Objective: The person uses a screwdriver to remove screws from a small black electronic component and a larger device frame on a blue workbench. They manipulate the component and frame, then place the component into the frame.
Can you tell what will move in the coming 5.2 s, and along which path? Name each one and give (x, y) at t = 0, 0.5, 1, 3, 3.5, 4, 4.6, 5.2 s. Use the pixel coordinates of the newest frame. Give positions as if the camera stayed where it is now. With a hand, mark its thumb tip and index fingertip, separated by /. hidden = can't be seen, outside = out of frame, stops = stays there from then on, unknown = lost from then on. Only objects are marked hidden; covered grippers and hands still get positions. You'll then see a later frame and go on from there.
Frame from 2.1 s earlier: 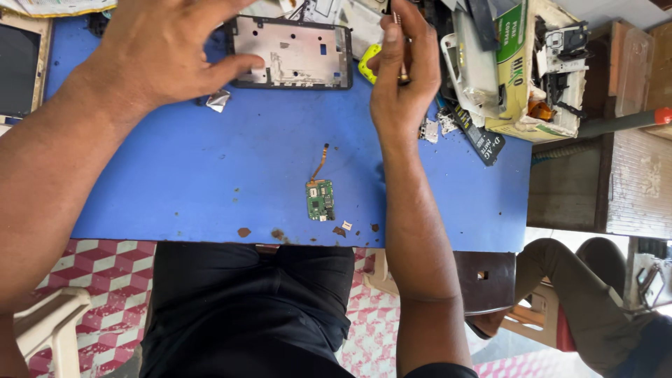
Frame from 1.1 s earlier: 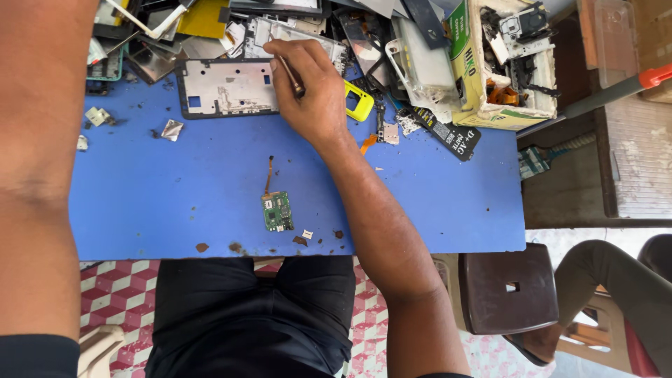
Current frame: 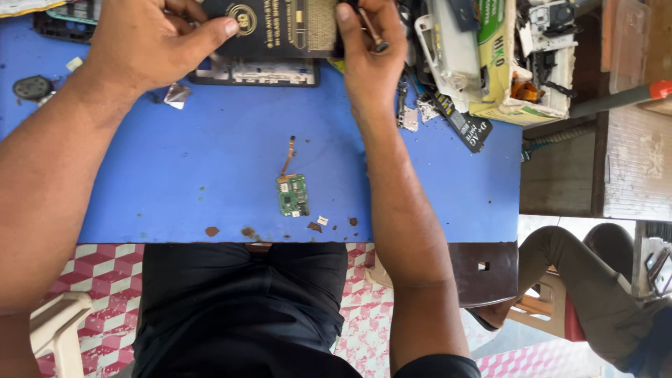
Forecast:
copper-colored precision screwdriver: (370, 28) (370, 65) (341, 84) (420, 91) (392, 96) (385, 104) stops
black screen protector sheet with gold print: (275, 25) (293, 66) (262, 78) (406, 40) (400, 42) (402, 58) (400, 56) (403, 64)
right hand: (343, 11)/(351, 7) (345, 66)/(354, 42) (313, 82)/(325, 66) (379, 57)/(388, 52) (352, 62)/(359, 51) (342, 67)/(355, 53) (342, 64)/(340, 54) (327, 67)/(325, 58)

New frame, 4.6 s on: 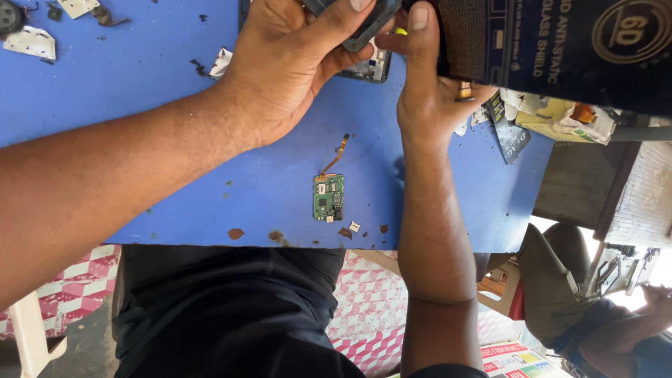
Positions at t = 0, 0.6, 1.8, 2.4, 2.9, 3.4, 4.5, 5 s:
copper-colored precision screwdriver: (464, 89) (459, 86) (466, 80) (458, 74) (431, 83) (469, 21) (342, 104) (353, 97)
black screen protector sheet with gold print: (556, 47) (543, 55) (551, 48) (532, 35) (463, 31) (325, 65) stops
dark gray phone housing with camera cover: (362, 21) (359, 23) (349, 14) (352, 13) outside hidden outside outside
left hand: outside/(369, 5) (356, 4)/(359, 10) outside/(349, 7) outside/(351, 4) outside unknown
right hand: (423, 15)/outside (397, 14)/outside (402, 15)/outside (386, 11)/(388, 8) (374, 29)/(389, 13) (468, 41)/outside (320, 83)/(315, 56) (336, 60)/(332, 34)

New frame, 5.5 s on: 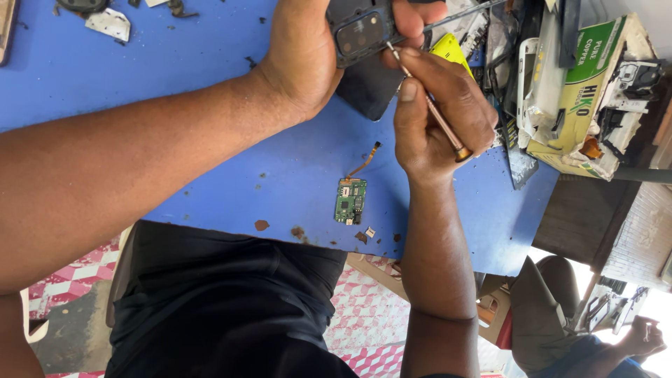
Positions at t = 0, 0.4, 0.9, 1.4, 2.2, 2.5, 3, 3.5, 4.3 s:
copper-colored precision screwdriver: (428, 102) (421, 102) (440, 95) (417, 100) (423, 85) (419, 82) (425, 83) (437, 82) (435, 83)
dark gray phone housing with camera cover: (363, 21) (364, 18) (359, 14) (365, 12) (351, 2) (356, 4) (357, 7) (365, 9) (359, 17)
left hand: outside/(402, 28) outside/(398, 27) outside/(393, 14) outside outside outside outside outside outside/(391, 17)
right hand: (409, 72)/(411, 51) (406, 68)/(407, 49) (415, 67)/(417, 44) (398, 72)/(398, 54) (404, 65)/(399, 41) (401, 64)/(392, 42) (410, 65)/(395, 43) (424, 67)/(405, 46) (431, 61)/(407, 46)

